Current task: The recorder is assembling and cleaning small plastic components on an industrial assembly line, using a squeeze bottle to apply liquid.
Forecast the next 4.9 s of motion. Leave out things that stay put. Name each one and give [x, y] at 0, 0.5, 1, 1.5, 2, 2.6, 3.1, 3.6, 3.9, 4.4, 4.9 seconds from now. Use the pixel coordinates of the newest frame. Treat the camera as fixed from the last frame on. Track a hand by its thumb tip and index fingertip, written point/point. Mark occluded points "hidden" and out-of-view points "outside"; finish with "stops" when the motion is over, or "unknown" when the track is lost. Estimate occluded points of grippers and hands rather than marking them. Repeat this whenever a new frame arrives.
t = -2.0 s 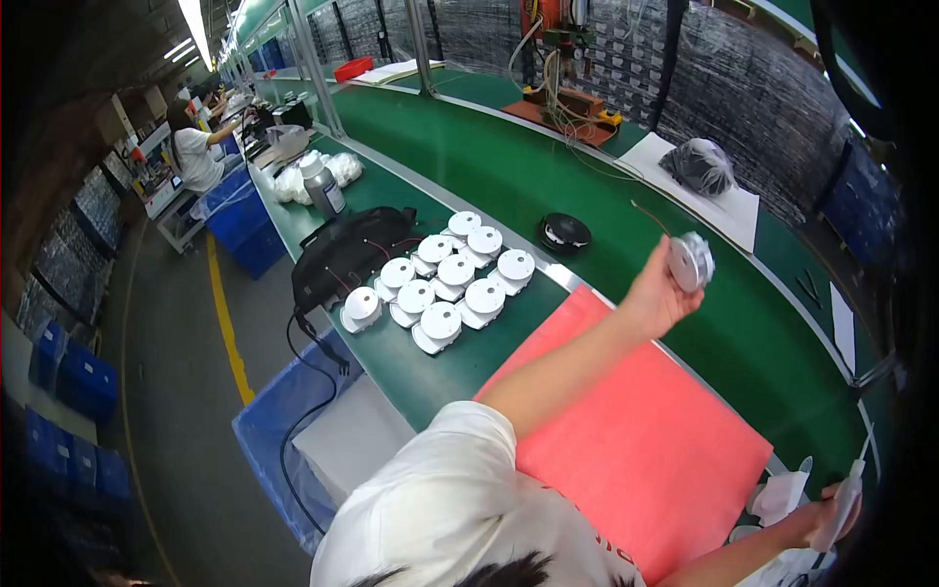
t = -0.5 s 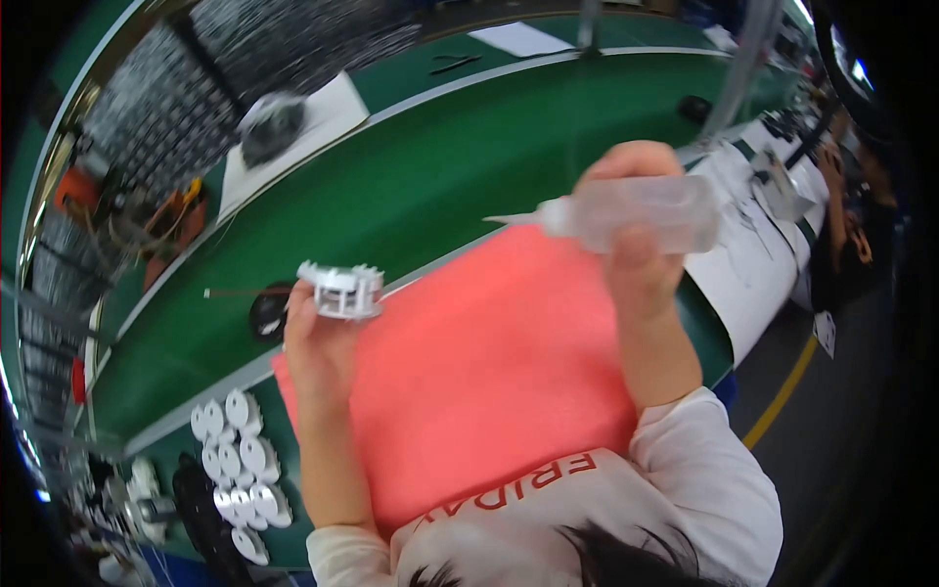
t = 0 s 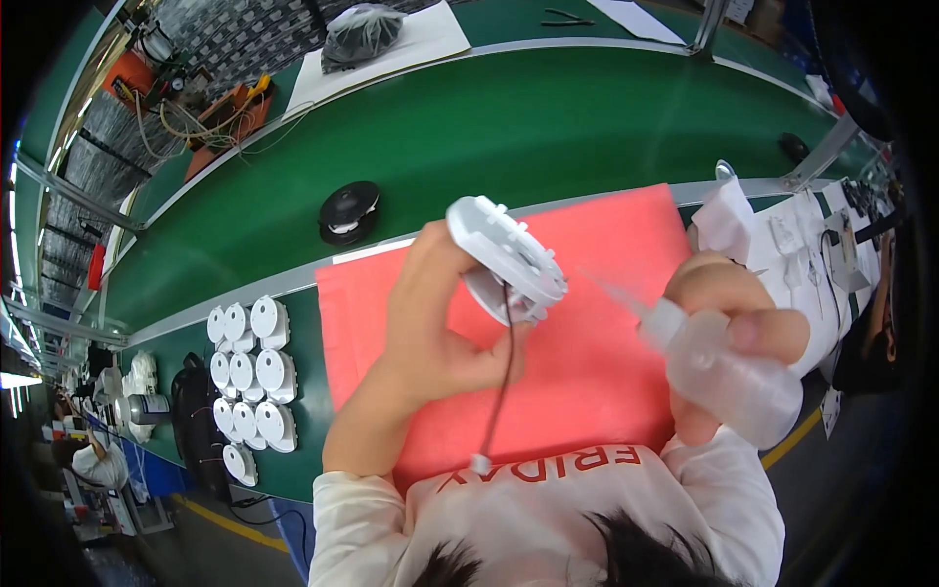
white round plastic assembly with wire: [508, 261] [528, 278] [527, 281] [525, 283] [517, 280] [513, 281] [505, 284] [505, 297] [499, 290] [453, 282] [419, 257]
translucent squeeze bottle: [719, 370] [682, 384] [673, 391] [666, 401] [663, 404] [656, 412] [658, 424] [659, 428] [652, 420] [645, 408] [660, 391]
left hand: [511, 313]/[507, 242] [517, 336]/[532, 274] [516, 341]/[532, 278] [518, 339]/[530, 277] [515, 337]/[528, 270] [511, 326]/[505, 246] [474, 300]/[500, 239] [441, 260]/[522, 245] [441, 247]/[536, 251] [406, 243]/[502, 247] [382, 217]/[462, 206]
right hand: [669, 435]/[743, 321] [628, 464]/[683, 345] [621, 467]/[669, 353] [613, 459]/[665, 367] [606, 458]/[661, 370] [606, 466]/[662, 388] [609, 478]/[664, 403] [612, 482]/[670, 419] [605, 472]/[665, 410] [599, 406]/[644, 399] [592, 424]/[631, 368]

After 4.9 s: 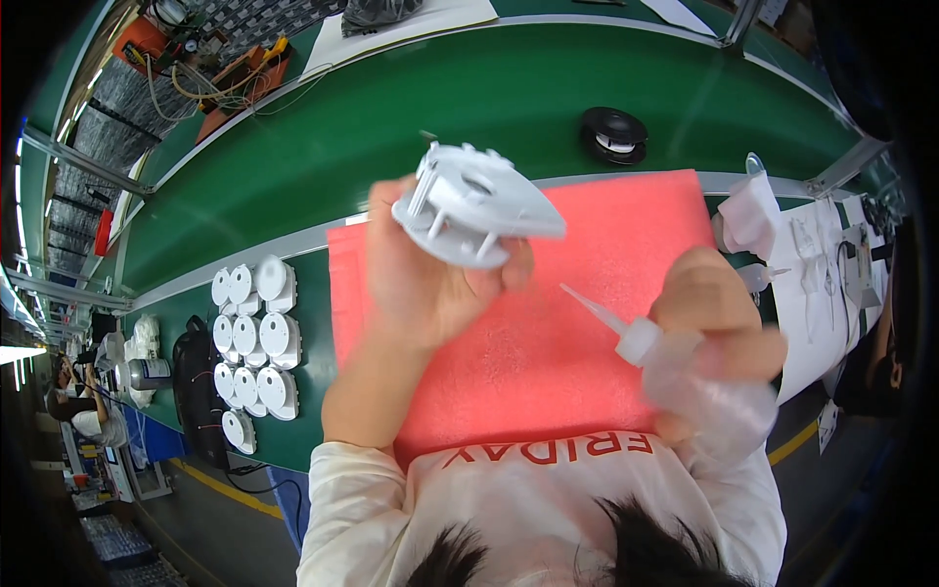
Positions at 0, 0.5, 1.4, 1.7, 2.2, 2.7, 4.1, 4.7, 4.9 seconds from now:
white round plastic assembly with wire: [472, 203] [440, 137] [479, 123] stops
translucent squeeze bottle: [695, 382] [566, 187] [505, 205] [505, 205] [505, 205] [505, 205] [501, 307] [488, 308] [451, 289]
white wiping cloth: hidden hidden hidden hidden [816, 282] [816, 282] [630, 315] [601, 293] [576, 289]
left hand: [408, 173]/[497, 166] [439, 130]/[406, 112] [394, 167]/[395, 158] [397, 166]/[400, 157] [399, 168]/[401, 160] [390, 167]/[392, 161] [554, 319]/[539, 283] [547, 319]/[521, 276] [513, 294]/[480, 258]
right hand: [622, 412]/[672, 354] [580, 160]/[545, 178] [520, 256]/[493, 205] [528, 260]/[493, 219] [524, 268]/[499, 237] [808, 210]/[808, 179] [678, 291]/[662, 245] [617, 286]/[627, 218] [612, 275]/[618, 214]

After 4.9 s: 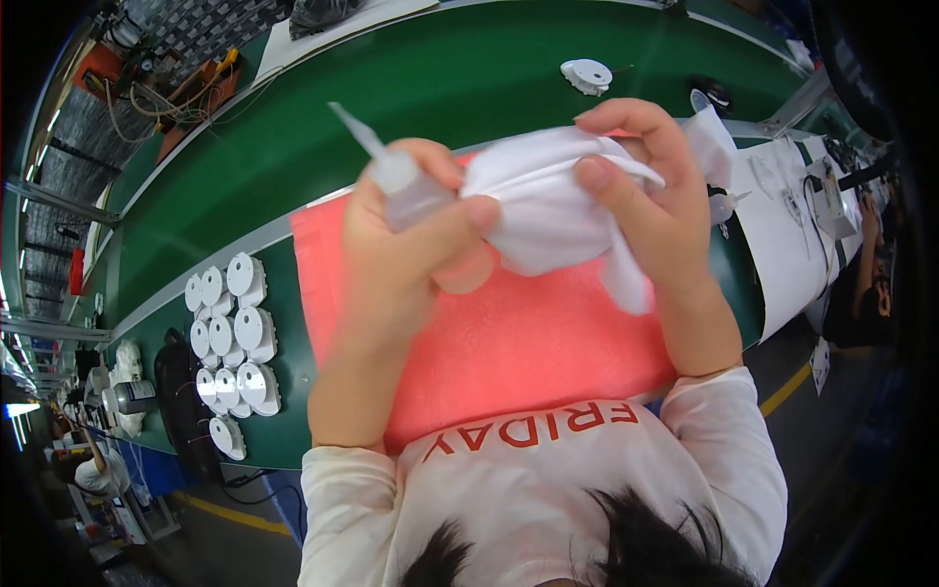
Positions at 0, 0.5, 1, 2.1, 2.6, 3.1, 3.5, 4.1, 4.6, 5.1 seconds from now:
translucent squeeze bottle: [425, 213] [364, 205] [352, 205] [520, 279] [523, 250] [521, 289] [505, 273] [523, 267] [545, 257] [533, 280]
white wiping cloth: [555, 203] [521, 208] [485, 211] [564, 249] [563, 214] [596, 239] [627, 209] [585, 235] [616, 187] [578, 250]
left hand: [490, 207]/[451, 179] [395, 162]/[376, 148] [373, 156]/[356, 143] [561, 299]/[556, 248] [531, 257]/[524, 213] [543, 314]/[534, 264] [527, 310]/[522, 256] [549, 297]/[543, 246] [565, 288]/[548, 243] [565, 317]/[545, 265]
right hand: [587, 177]/[583, 121] [636, 190]/[596, 136] [560, 224]/[526, 193] [599, 235]/[572, 207] [598, 220]/[605, 205] [630, 250]/[627, 225] [680, 178]/[672, 153] [603, 227]/[609, 203] [683, 149]/[666, 141] [593, 255]/[578, 223]

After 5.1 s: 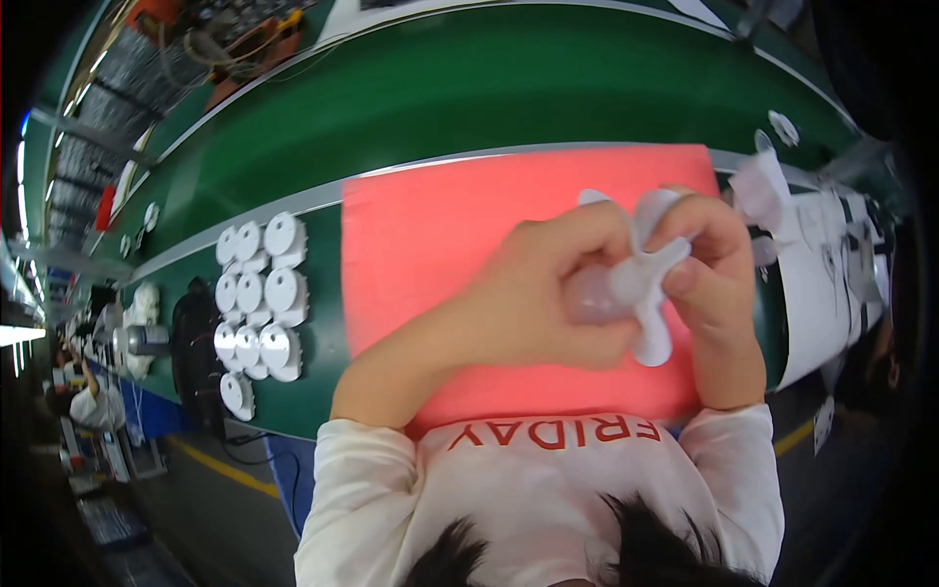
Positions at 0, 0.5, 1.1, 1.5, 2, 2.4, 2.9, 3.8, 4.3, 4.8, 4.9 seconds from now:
translucent squeeze bottle: [599, 292] [601, 309] [601, 309] [597, 317] [595, 306] [596, 304] [595, 306] [613, 298] [610, 293] stops
white wiping cloth: [650, 271] [665, 284] [671, 279] [667, 281] [660, 282] [670, 272] [677, 295] [685, 294] [680, 300] [680, 300] [679, 309]
left hand: [624, 334]/[614, 280] [619, 349]/[623, 292] [624, 345]/[627, 290] [622, 352]/[644, 303] [608, 335]/[653, 297] [613, 336]/[644, 312] [621, 332]/[630, 329] [629, 310]/[645, 273] [634, 304]/[646, 267] [629, 300]/[630, 256] [632, 304]/[632, 256]
right hand: [665, 280]/[656, 246] [687, 284]/[673, 253] [704, 268]/[688, 246] [700, 278]/[677, 242] [682, 271]/[666, 246] [720, 245]/[699, 204] [682, 272]/[660, 243] [694, 260]/[689, 246] [684, 268]/[682, 250] stops

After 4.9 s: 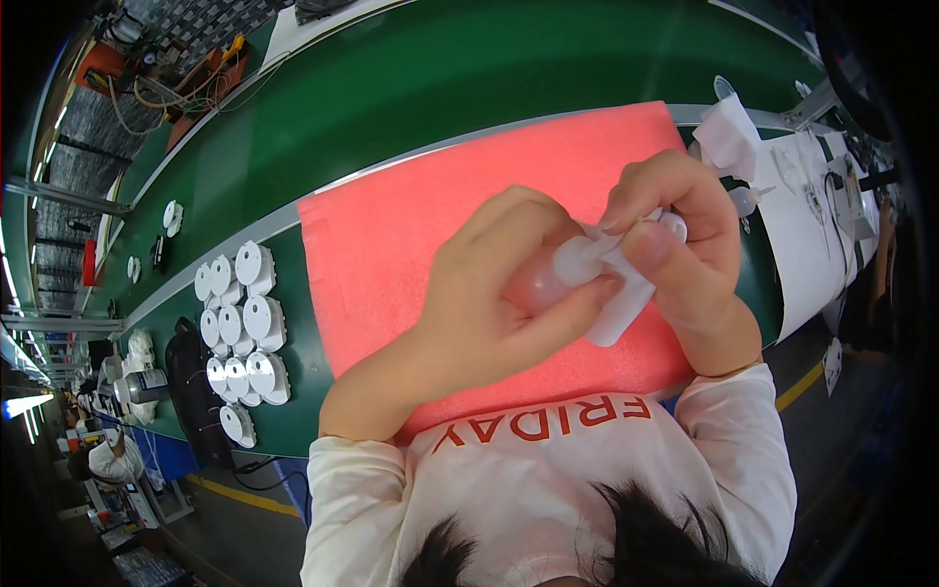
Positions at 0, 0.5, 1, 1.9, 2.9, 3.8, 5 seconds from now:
translucent squeeze bottle: [549, 279] [556, 284] [555, 288] [548, 315] [531, 333] [544, 270] [493, 190]
white wiping cloth: [625, 289] [632, 296] [627, 301] [629, 308] [629, 307] [705, 170] [856, 232]
left hand: [584, 284]/[572, 235] [602, 302]/[591, 266] [597, 310]/[598, 278] [581, 306]/[599, 282] [550, 289]/[601, 305] [580, 274]/[572, 241] [330, 116]/[341, 108]
right hand: [628, 245]/[623, 222] [645, 245]/[629, 228] [640, 245]/[625, 222] [646, 243]/[633, 222] [627, 251]/[610, 225] [792, 101]/[772, 76] [875, 214]/[872, 206]

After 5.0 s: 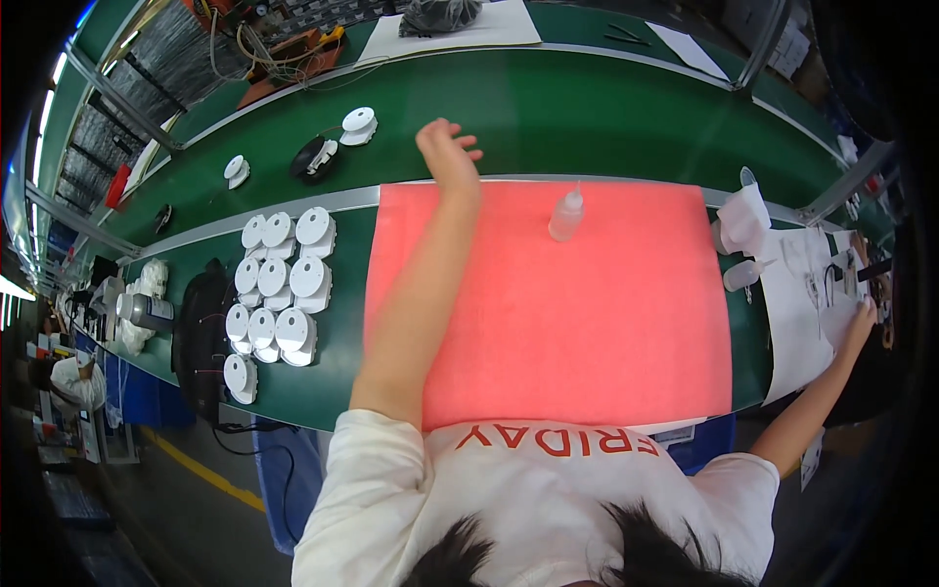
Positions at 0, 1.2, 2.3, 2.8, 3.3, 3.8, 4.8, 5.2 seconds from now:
translucent squeeze bottle: [566, 216] [566, 216] [566, 216] [566, 216] [607, 198] [736, 240] [714, 303] [712, 304]
white wiping cloth: [847, 316] [856, 335] [805, 307] [805, 307] [805, 307] hidden hidden hidden
white round plastic assembly with wire: [358, 126] [429, 92] [447, 145] [459, 137] [468, 152] [541, 163] [603, 223] [602, 224]
left hand: [437, 121]/[444, 119] [390, 106]/[409, 99] [397, 165]/[424, 144] [411, 162]/[433, 144] [423, 150]/[449, 148] [534, 222]/[507, 168] [591, 293]/[605, 246] [592, 294]/[608, 245]
right hand: [866, 298]/[865, 292] [851, 316]/[841, 313] [502, 339]/[497, 330] [564, 295]/[549, 243] [598, 232]/[590, 185] [666, 254]/[713, 197] [660, 374]/[711, 262] [656, 373]/[711, 265]

